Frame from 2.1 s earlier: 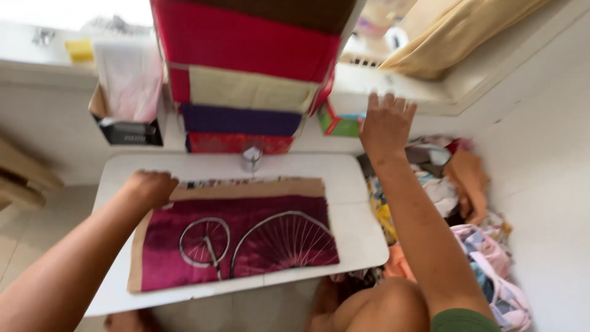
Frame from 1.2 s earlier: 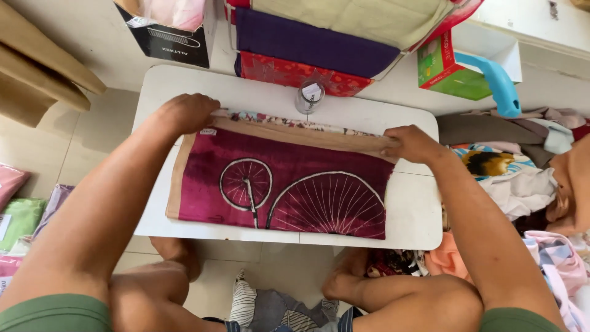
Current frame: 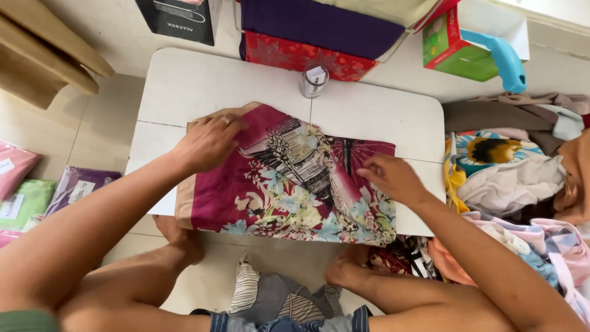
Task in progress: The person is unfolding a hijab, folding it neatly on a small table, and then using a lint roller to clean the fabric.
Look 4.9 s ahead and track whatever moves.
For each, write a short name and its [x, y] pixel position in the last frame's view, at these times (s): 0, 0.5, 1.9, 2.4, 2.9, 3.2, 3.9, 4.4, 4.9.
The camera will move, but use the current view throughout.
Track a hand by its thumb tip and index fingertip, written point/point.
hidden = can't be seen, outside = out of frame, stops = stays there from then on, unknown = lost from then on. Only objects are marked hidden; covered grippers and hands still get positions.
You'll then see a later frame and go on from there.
maroon floral bicycle-print hijab: [288, 180] [289, 183] [295, 185] [299, 186] [299, 187] [298, 187] [296, 189] [291, 181] [289, 165]
left hand: [237, 142]/[245, 129] [265, 139]/[284, 127] [202, 258]/[204, 251] [216, 179]/[207, 173] [210, 218]/[206, 201] [200, 237]/[195, 214] [178, 195]/[171, 187] [202, 141]/[201, 129] [237, 146]/[246, 126]
right hand: [358, 173]/[364, 169] [320, 199]/[317, 185] [346, 197]/[346, 186] [346, 198]/[345, 186] [344, 198]/[343, 185] [345, 198]/[344, 187] [347, 186]/[348, 180] [384, 154]/[384, 143] [360, 184]/[359, 143]

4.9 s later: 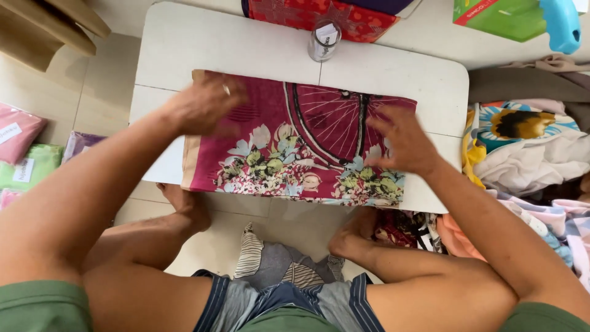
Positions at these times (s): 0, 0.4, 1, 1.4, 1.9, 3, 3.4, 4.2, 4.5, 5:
blue lint roller: [559, 18] [559, 18] [559, 18] [559, 18] [557, 47] [406, 105] [404, 117] [316, 104] [241, 91] [204, 87]
left hand: [237, 121]/[246, 98] [212, 177]/[239, 108] [212, 166]/[236, 94] [215, 140]/[230, 91] [201, 145]/[208, 104] [216, 154]/[225, 124] [212, 153]/[218, 121] [211, 150]/[211, 126] [216, 159]/[224, 145] [206, 168]/[216, 145]
right hand: [369, 163]/[370, 117] [375, 202]/[365, 141] [377, 185]/[373, 121] [488, 32]/outside [578, 90]/[587, 63] [419, 134]/[422, 106] [422, 131]/[425, 110] [352, 109]/[332, 98] [275, 94]/[253, 85] [241, 88]/[214, 79]

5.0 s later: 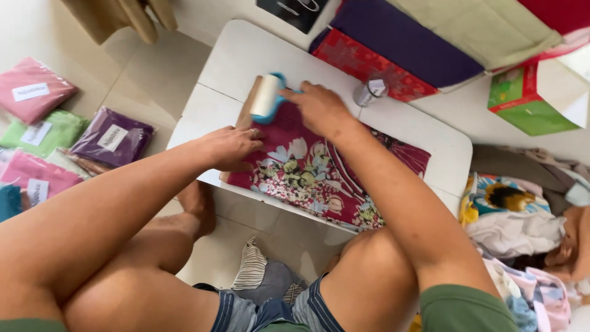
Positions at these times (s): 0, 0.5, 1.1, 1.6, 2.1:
blue lint roller: [270, 98] [317, 121] [439, 183] [415, 195] [381, 178]
left hand: [250, 168]/[263, 150] [250, 166]/[261, 148] [253, 154]/[259, 137] [251, 151]/[257, 141] [252, 149]/[257, 138]
right hand: [306, 108]/[283, 94] [349, 137]/[331, 122] [469, 196]/[453, 180] [445, 212]/[429, 194] [413, 193]/[393, 178]

